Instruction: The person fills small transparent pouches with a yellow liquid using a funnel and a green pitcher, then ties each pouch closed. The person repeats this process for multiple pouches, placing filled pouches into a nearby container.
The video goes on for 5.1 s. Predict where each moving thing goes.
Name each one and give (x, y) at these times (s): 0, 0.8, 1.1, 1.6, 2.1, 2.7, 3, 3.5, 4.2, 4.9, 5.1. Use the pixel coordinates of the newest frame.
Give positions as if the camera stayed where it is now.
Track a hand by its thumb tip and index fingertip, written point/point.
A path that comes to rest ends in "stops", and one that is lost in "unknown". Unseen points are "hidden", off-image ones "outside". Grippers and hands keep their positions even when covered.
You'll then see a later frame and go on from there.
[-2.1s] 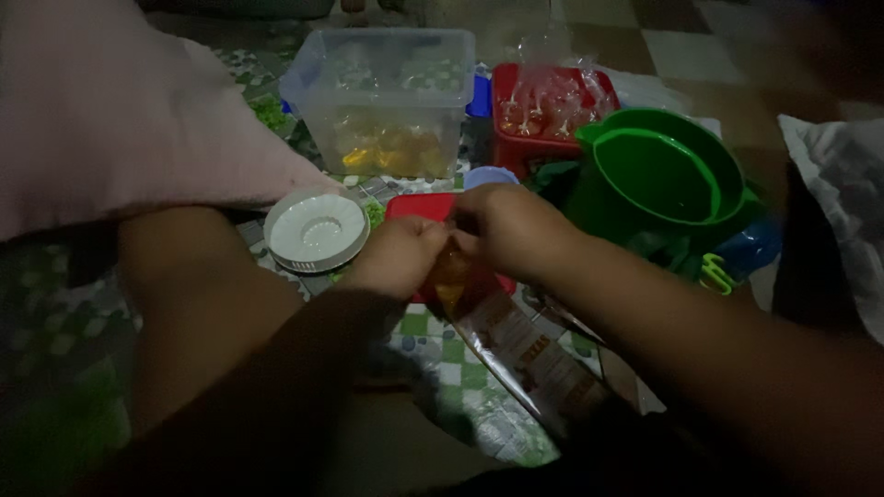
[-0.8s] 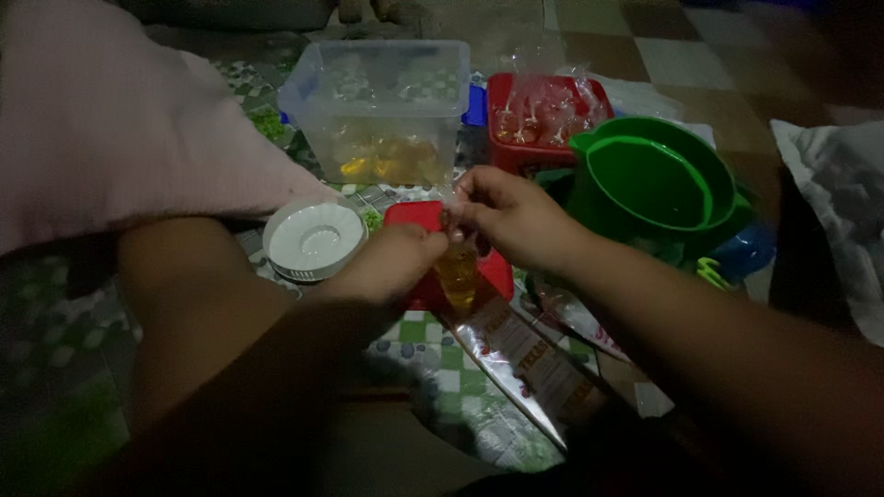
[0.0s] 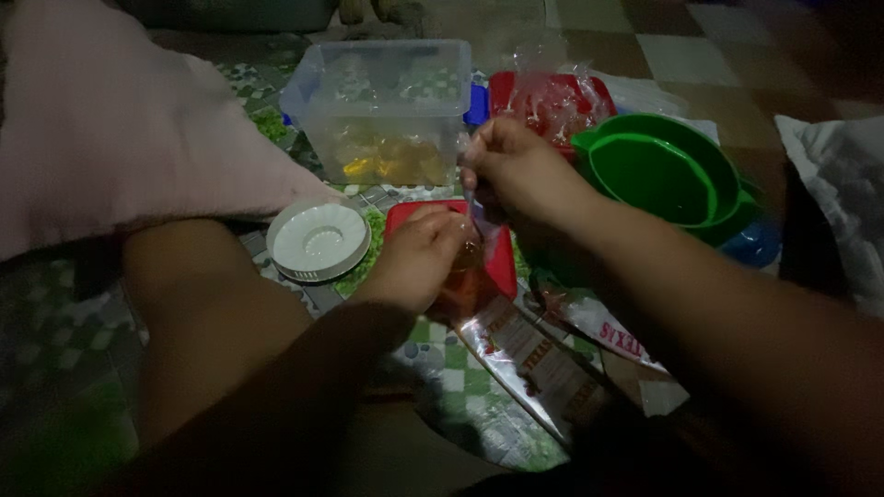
small pouch of yellow liquid: (466, 265) (470, 232) (469, 221) (427, 163) (401, 42) hidden hidden hidden hidden hidden hidden
Texas pack of plastic pouches with orange print: (532, 364) (532, 364) (532, 364) (532, 364) (532, 364) (532, 364) (532, 364) (532, 364) (531, 360) (514, 360) (514, 363)
left hand: (459, 223)/(466, 234) (461, 223)/(459, 217) (458, 230)/(457, 223) (385, 121)/(393, 135) outside/(372, 9) (348, 38)/(342, 31) (339, 54)/(331, 37) (394, 158)/(385, 144) (483, 304)/(468, 297) (472, 326)/(484, 319) (476, 344)/(481, 323)
right hand: (468, 154)/(473, 157) (457, 151)/(460, 155) (461, 140)/(468, 143) (478, 200)/(481, 188) (466, 236)/(464, 227) (453, 243)/(453, 237) (466, 257)/(465, 250) (511, 275)/(509, 265) (524, 305)/(519, 282) (509, 353)/(505, 294) (501, 346)/(493, 284)

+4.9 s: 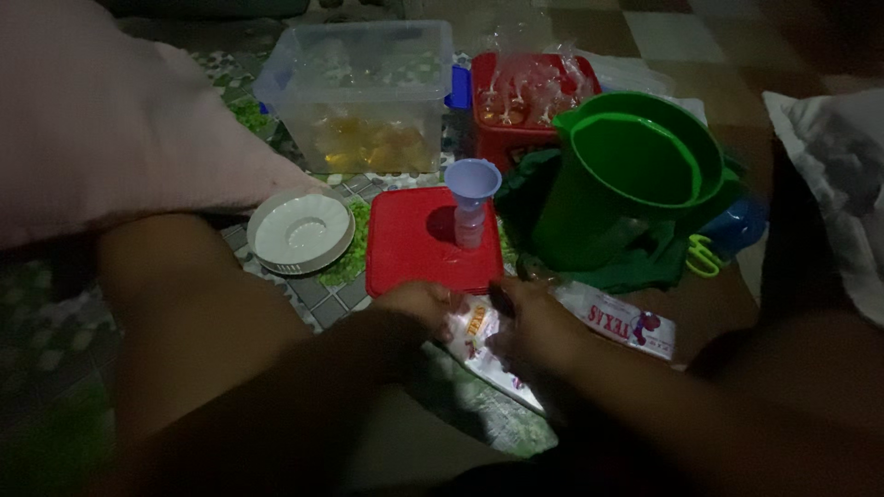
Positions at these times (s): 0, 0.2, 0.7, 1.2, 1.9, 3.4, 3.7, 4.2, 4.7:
empty transparent pouch: hidden hidden hidden (467, 309) (450, 290) (378, 211) stops
green pitcher: (633, 179) (633, 179) (633, 179) (633, 179) (633, 179) (633, 179) (633, 179) (619, 174) (613, 128)
Texas pack of plastic pouches with orange print: (497, 352) (497, 355) (496, 368) (494, 366) (498, 368) (518, 368) stops
left hand: (454, 320)/(466, 312) (458, 338)/(463, 316) (483, 321)/(470, 323) (465, 306)/(461, 301) (441, 249)/(446, 269) (373, 211)/(380, 212) (378, 208)/(382, 211) (380, 213)/(379, 215) (374, 218)/(374, 218)
right hand: (489, 346)/(485, 286) (479, 339)/(470, 277) (481, 337)/(479, 301) (482, 329)/(479, 319) (476, 315)/(476, 314) (591, 201)/(595, 195) (738, 148)/(743, 139) (743, 130)/(696, 156) (734, 39)/(731, 59)

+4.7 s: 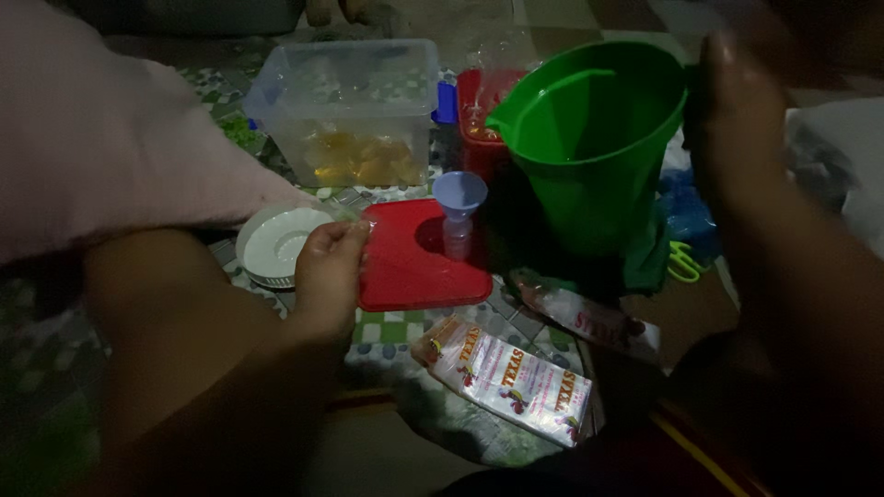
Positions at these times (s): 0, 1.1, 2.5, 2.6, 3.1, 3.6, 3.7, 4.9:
right hand: (706, 59)/(704, 78) (609, 25)/(621, 60) (581, 19)/(597, 28) (579, 17)/(598, 25) (583, 15)/(608, 21) (585, 12)/(611, 22) (584, 10)/(606, 17) (591, 15)/(610, 23)

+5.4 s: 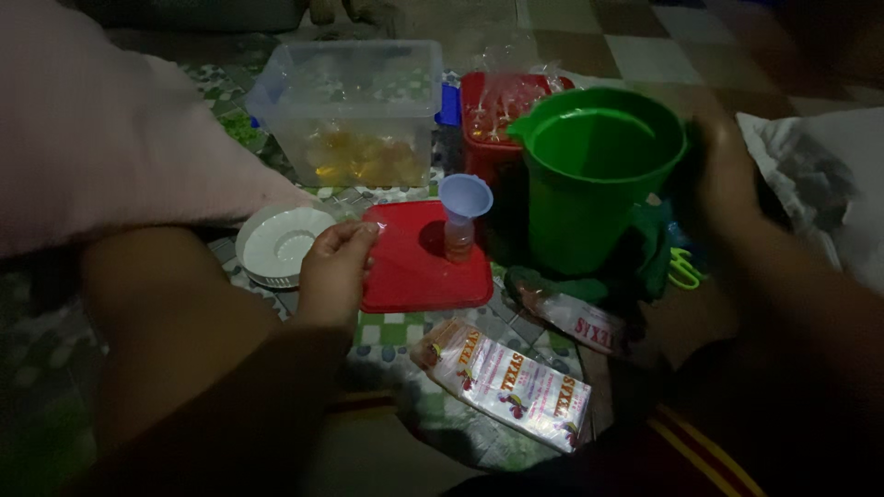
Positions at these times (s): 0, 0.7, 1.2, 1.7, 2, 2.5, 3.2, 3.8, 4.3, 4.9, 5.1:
empty transparent pouch: (376, 225) (394, 235) (432, 263) (376, 246) (410, 242) (447, 289) (449, 295) (447, 330) (438, 293) (437, 284) (436, 285)
green pitcher: (599, 175) (610, 194) stops
left hand: (372, 229)/(374, 230) (386, 231)/(396, 233) (409, 240)/(410, 232) (290, 193)/(297, 197) (306, 213)/(310, 216) (446, 254)/(458, 268) (431, 240)/(450, 255) (441, 243)/(469, 263) (431, 243)/(433, 234) (416, 229)/(431, 234) (430, 244)/(431, 225)
right hand: (697, 136)/(683, 137) (699, 89)/(708, 90) (443, 249)/(437, 245) (475, 276)/(467, 283) (496, 252)/(486, 261) (464, 264)/(448, 282) (449, 246)/(436, 263) (433, 251)/(428, 267) (459, 244)/(457, 245) (462, 243)/(459, 252) (466, 240)/(465, 242)

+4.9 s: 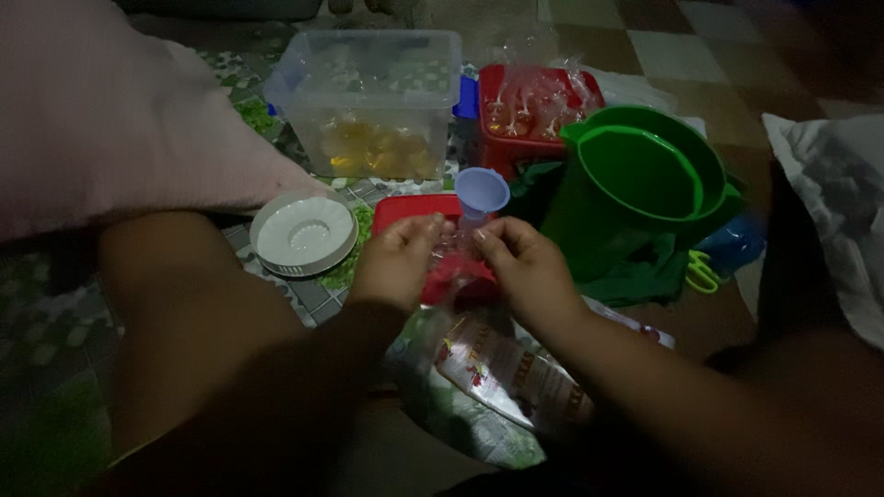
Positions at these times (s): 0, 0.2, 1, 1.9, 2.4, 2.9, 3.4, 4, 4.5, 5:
empty transparent pouch: (453, 276) (451, 277) (448, 282) (463, 318) (462, 286) (446, 280) (447, 274) (447, 273) (446, 272) (456, 279)
left hand: (434, 220)/(448, 226) (448, 236)/(449, 217) (449, 234)/(448, 243) (448, 233)/(461, 249) (460, 238)/(465, 229) (448, 228)/(451, 233) (420, 212)/(440, 219) (444, 227)/(453, 224) (447, 228)/(456, 229) (452, 237)/(455, 251)
right hand: (479, 236)/(476, 245) (484, 233)/(482, 235) (474, 245)/(468, 247) (451, 233)/(445, 247) (475, 229)/(471, 233) (470, 238)/(470, 243) (487, 232)/(480, 233) (486, 227)/(477, 223) (473, 243)/(483, 222) (479, 234)/(470, 242)

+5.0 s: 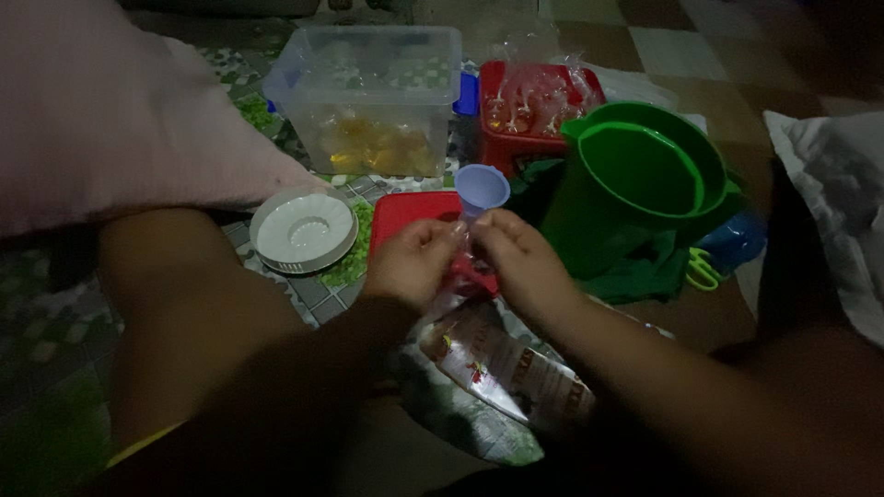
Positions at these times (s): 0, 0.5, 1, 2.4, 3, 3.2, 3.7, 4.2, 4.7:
empty transparent pouch: (456, 276) (456, 279) (461, 282) (456, 264) (453, 248) (458, 246) (453, 251) stops
left hand: (452, 234)/(455, 248) (455, 223)/(470, 234) (450, 217)/(474, 233) (439, 214)/(432, 198) (444, 220)/(453, 217) (450, 229)/(461, 225) (433, 209)/(452, 207) (431, 220)/(425, 187) (432, 224)/(427, 207)
right hand: (479, 231)/(471, 239) (483, 225)/(470, 237) (469, 225)/(467, 238) (478, 233)/(472, 237) (488, 209)/(477, 200) (492, 198)/(479, 201) (473, 225)/(481, 220) (476, 226)/(483, 222) (471, 230)/(479, 229)

